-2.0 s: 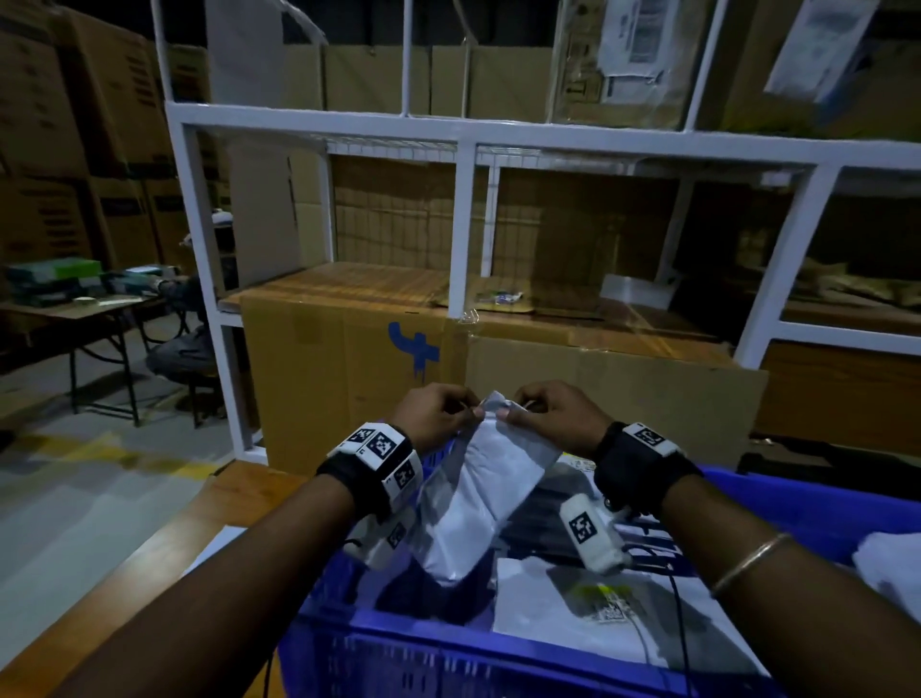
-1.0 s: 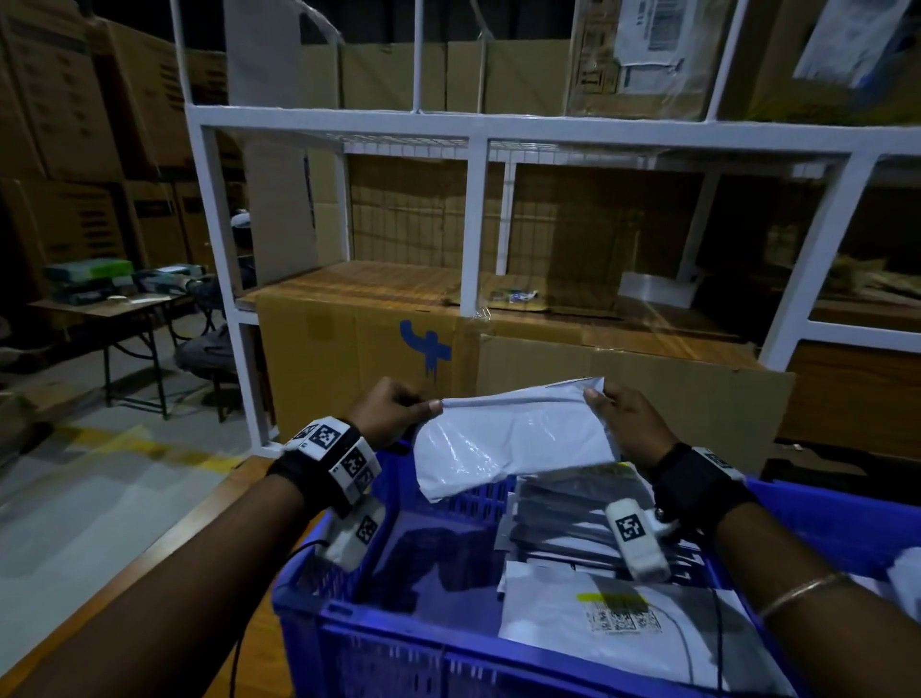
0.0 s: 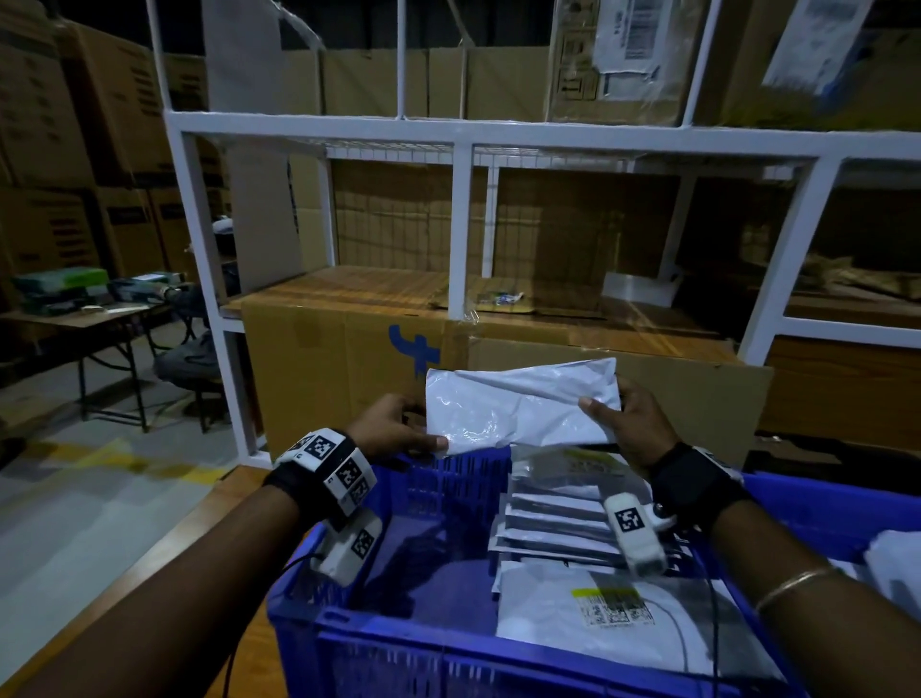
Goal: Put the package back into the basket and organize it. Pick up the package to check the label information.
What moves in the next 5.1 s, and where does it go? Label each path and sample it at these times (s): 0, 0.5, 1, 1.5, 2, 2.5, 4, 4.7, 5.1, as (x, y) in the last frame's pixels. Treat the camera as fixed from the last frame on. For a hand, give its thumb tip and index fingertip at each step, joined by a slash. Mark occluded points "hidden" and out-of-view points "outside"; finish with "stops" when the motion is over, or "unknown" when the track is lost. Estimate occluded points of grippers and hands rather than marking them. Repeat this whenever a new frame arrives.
white mailer with yellow-striped label: (521, 406) (514, 410) (505, 402) (501, 417) (503, 428) (490, 426) (481, 422) (497, 442) (542, 468)
left hand: (447, 443)/(443, 421) (414, 416)/(404, 378) (382, 395)/(395, 400) (418, 386)/(409, 406) (418, 380)/(417, 401) (405, 375)/(406, 396) (465, 368)/(461, 357) (446, 373)/(441, 381) (465, 417)/(448, 405)
right hand: (580, 399)/(578, 382) (589, 400)/(593, 369) (587, 425)/(571, 401) (580, 395)/(583, 415) (576, 390)/(592, 412) (566, 426)/(572, 398) (492, 430)/(509, 439) (538, 441)/(554, 441) (606, 444)/(601, 433)

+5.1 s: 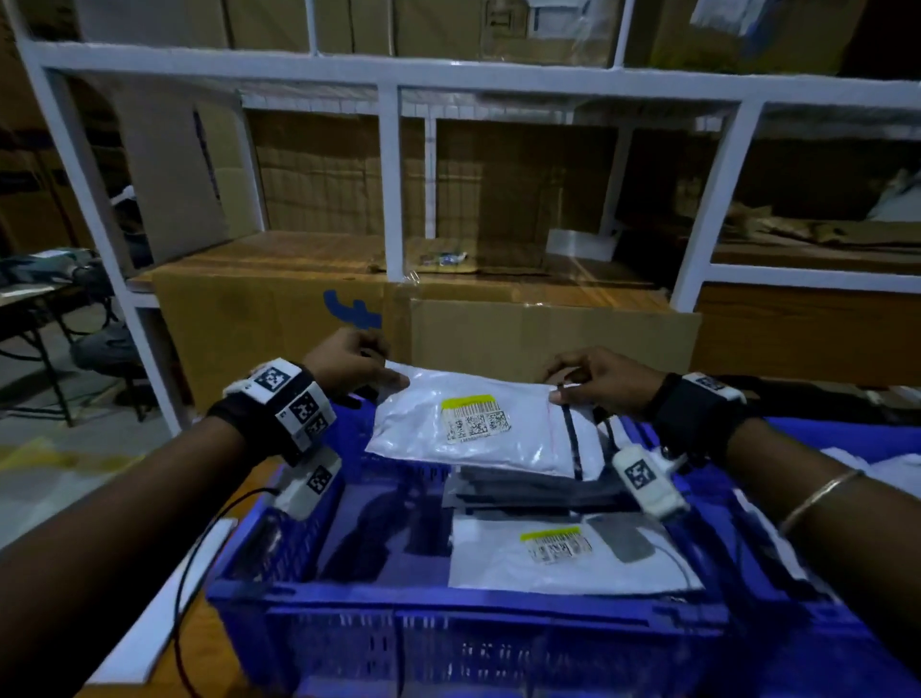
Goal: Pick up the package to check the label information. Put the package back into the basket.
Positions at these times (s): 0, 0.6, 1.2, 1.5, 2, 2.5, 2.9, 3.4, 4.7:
white mailer with yellow-striped label: (485, 425) (552, 544) (559, 559) (558, 562) (554, 556) (550, 564) (557, 553) (548, 533) (548, 533)
white mailer with black stripe and white label: (158, 612) (158, 612) (158, 612) (158, 612) (158, 612) (158, 612) (158, 612) hidden (67, 619)
left hand: (407, 380)/(389, 370) (473, 495)/(471, 479) (544, 559)/(546, 523) (534, 564)/(544, 520) (534, 551)/(518, 517) (505, 528)/(507, 497) (499, 493)/(509, 492) (427, 413)/(422, 422) (92, 642)/(61, 651)
right hand: (548, 396)/(544, 387) (608, 498)/(594, 487) (651, 584)/(619, 543) (651, 604)/(620, 553) (595, 540)/(580, 498) (589, 560)/(582, 523) (576, 529)/(554, 496) (508, 466)/(508, 451) (137, 631)/(153, 603)

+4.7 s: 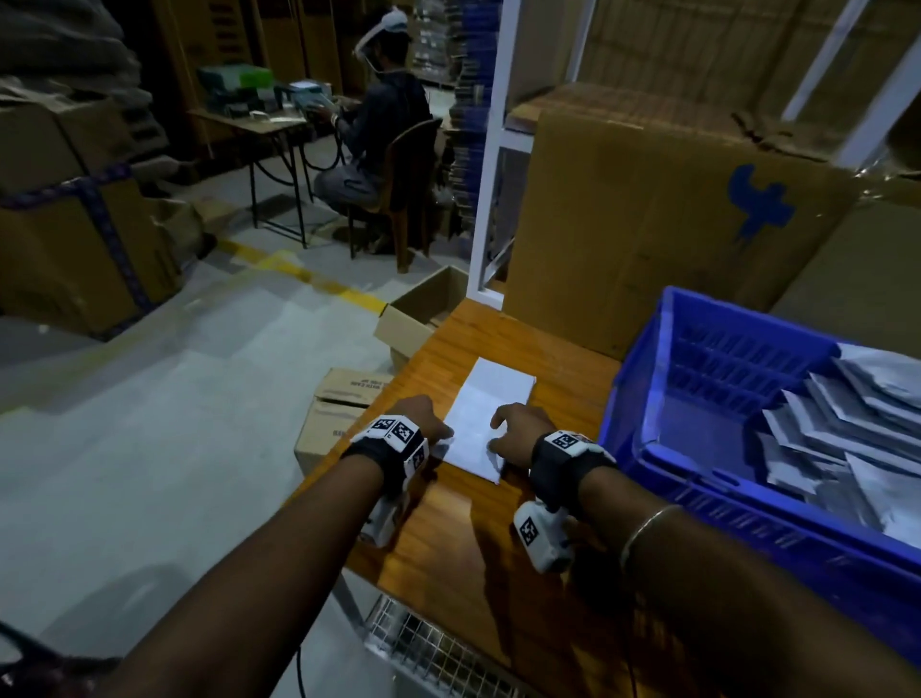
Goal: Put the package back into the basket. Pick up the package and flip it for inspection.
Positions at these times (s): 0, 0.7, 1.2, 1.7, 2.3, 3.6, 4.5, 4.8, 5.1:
white mailer with black stripe and white label: (485, 417) (463, 388) (495, 332) (568, 319) (636, 322) (695, 302) (775, 342) (885, 390) outside
left hand: (455, 435)/(427, 431) (441, 393)/(431, 373) (463, 322)/(466, 317) (500, 299)/(491, 313) (575, 269)/(567, 284) (680, 208)/(659, 203) (717, 285)/(712, 285) (825, 347)/(809, 287) outside/(898, 373)
right hand: (494, 441)/(496, 424) (479, 450)/(468, 400) (531, 329)/(526, 325) (638, 309)/(631, 293) (718, 308)/(720, 287) (741, 292)/(724, 261) (886, 359)/(883, 331) outside outside

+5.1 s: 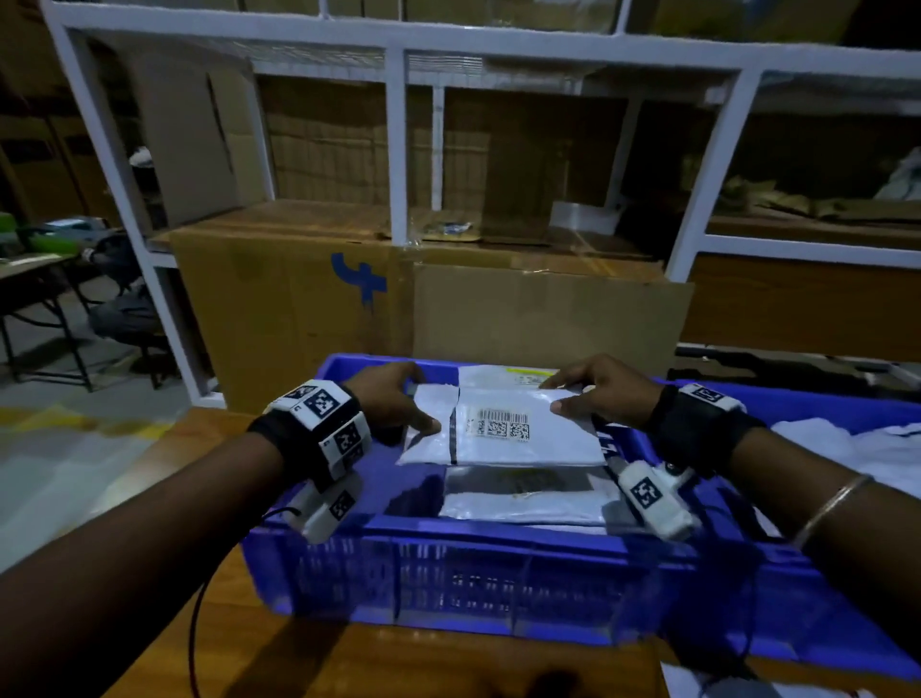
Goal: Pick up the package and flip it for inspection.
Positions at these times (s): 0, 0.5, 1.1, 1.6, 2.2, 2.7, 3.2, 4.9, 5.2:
white mailer with black stripe and white label: (501, 426) (541, 475) (544, 497) (551, 501) (378, 475) stops
blue plastic basket with neatly stacked mailers: (468, 504) (468, 504) (468, 504) (468, 504) (468, 504) (468, 504) (461, 496) (349, 476) (343, 472)
left hand: (441, 425)/(424, 386) (498, 475)/(481, 432) (495, 479)/(507, 483) (509, 492)/(514, 494) (477, 427)/(464, 429) (318, 411)/(298, 417) (295, 444)/(278, 438) (106, 411)/(101, 404) (159, 399)/(135, 400)
right hand: (551, 407)/(544, 392) (595, 469)/(584, 439) (606, 508)/(583, 476) (609, 523)/(586, 482) (637, 447)/(643, 448) (661, 473)/(677, 464) (651, 472)/(666, 459) (467, 451)/(470, 439) (474, 451)/(483, 450)

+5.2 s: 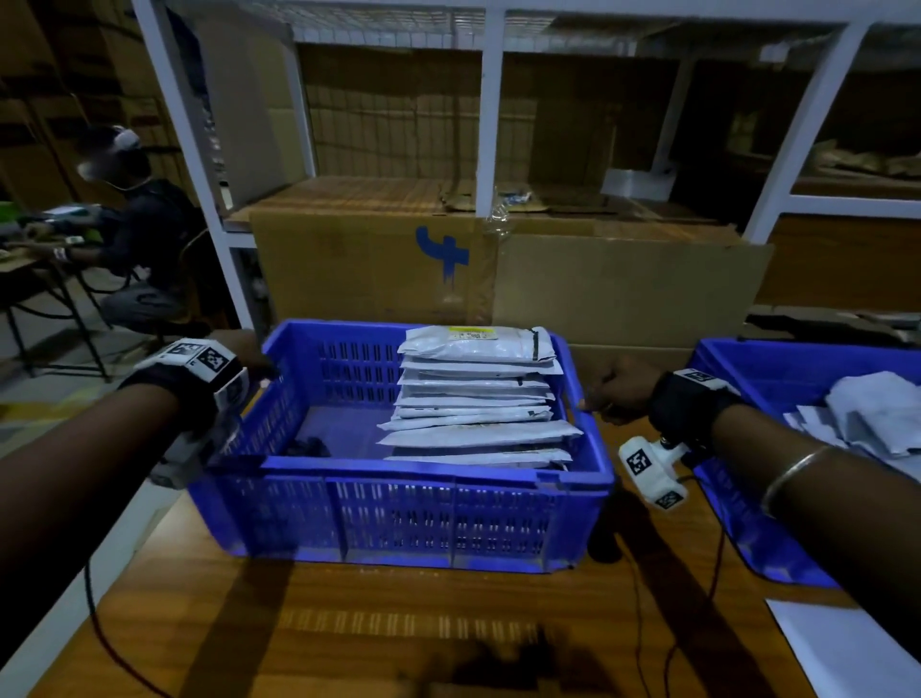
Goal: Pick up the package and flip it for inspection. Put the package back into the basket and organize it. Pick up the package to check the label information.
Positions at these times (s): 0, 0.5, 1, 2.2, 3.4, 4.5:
blue plastic basket with neatly stacked mailers: (407, 446) (357, 431) stops
blue plastic basket with loosely piled mailers: (820, 453) (820, 453) (820, 453) (862, 476) (804, 460) (833, 435)
left hand: (277, 377)/(256, 378) (626, 376)/(596, 386) (803, 416)/(782, 420) (832, 330)/(762, 364) (713, 354)/(708, 369) (831, 332)/(794, 344)
right hand: (585, 413)/(603, 411) (782, 419)/(793, 417) outside outside outside (877, 385)/(879, 380)

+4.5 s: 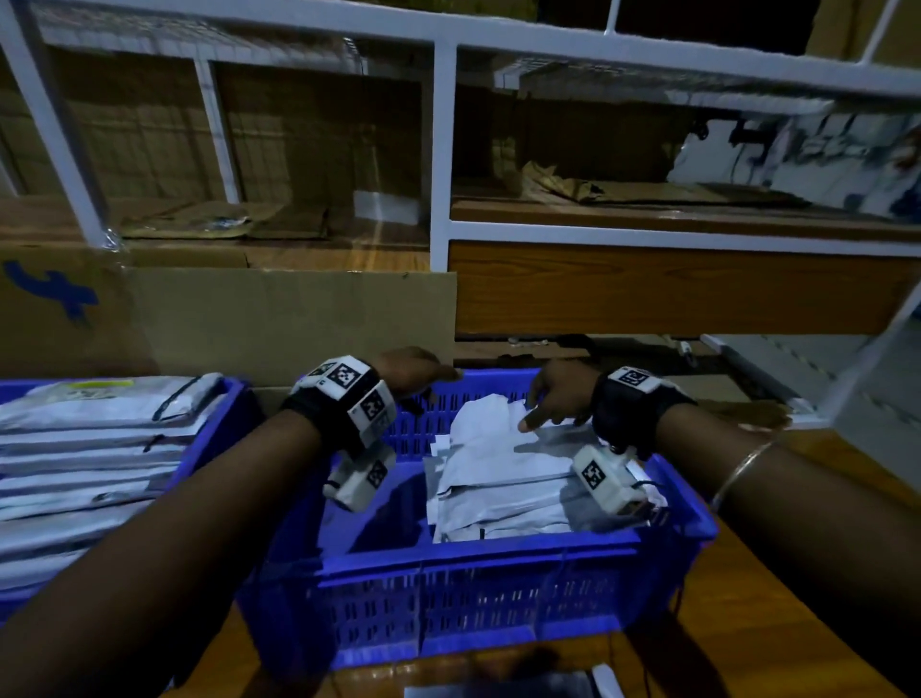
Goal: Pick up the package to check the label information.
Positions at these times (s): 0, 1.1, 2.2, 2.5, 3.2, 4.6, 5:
glossy white mailer with barcode label: (511, 461) (495, 430) (471, 367) (468, 370) (472, 380) (473, 368) (471, 376)
left hand: (460, 371)/(445, 383) (461, 380)/(443, 368) (413, 327)/(419, 355) (432, 360)/(410, 325) (420, 346)/(423, 334) (434, 357)/(436, 359) (430, 346)/(432, 354)
right hand: (520, 424)/(537, 416) (503, 395)/(504, 384) (518, 358)/(524, 341) (519, 353)/(518, 336) (524, 344)/(531, 328) (524, 347)/(533, 316) (519, 354)/(527, 324)

